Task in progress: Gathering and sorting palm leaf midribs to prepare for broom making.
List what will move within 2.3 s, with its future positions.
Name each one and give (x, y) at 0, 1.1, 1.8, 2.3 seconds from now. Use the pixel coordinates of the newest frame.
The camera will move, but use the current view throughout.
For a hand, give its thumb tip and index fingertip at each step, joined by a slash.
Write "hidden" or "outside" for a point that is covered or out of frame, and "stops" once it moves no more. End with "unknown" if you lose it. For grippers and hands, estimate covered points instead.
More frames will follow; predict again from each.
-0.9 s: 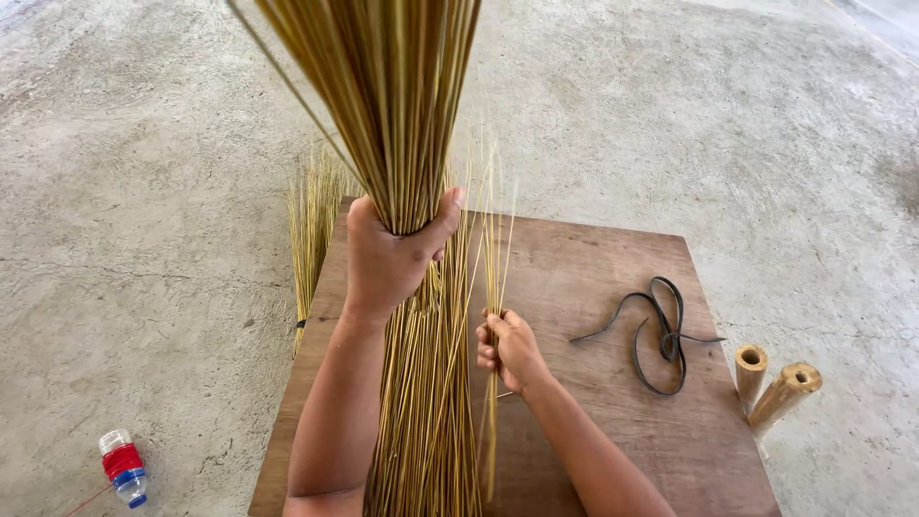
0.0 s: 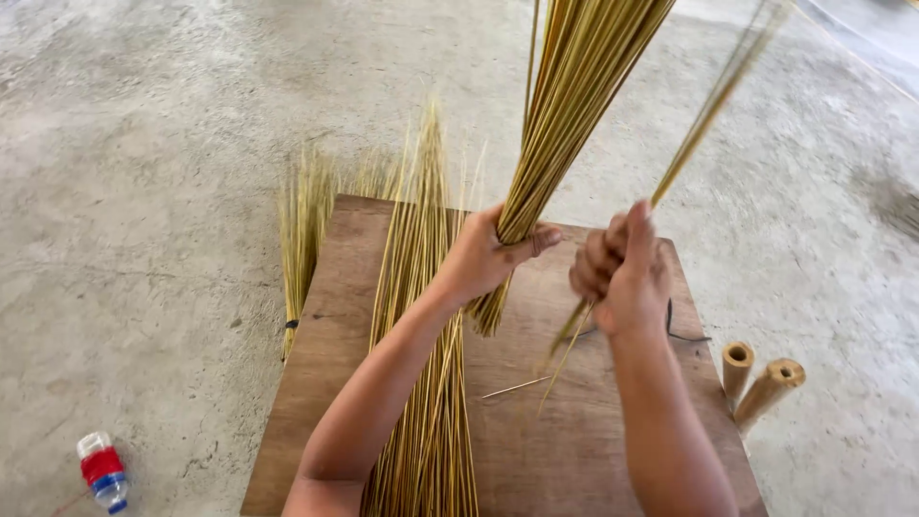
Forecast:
thick bundle of palm midribs: (560, 132) (660, 119) (612, 142) (604, 144)
left hand: (552, 232)/(552, 224) (554, 264)/(542, 220) (570, 284)/(562, 262) (559, 277)/(546, 275)
right hand: (650, 205)/(629, 259) (541, 205)/(558, 206) (494, 310)/(496, 280) (485, 296)/(498, 273)

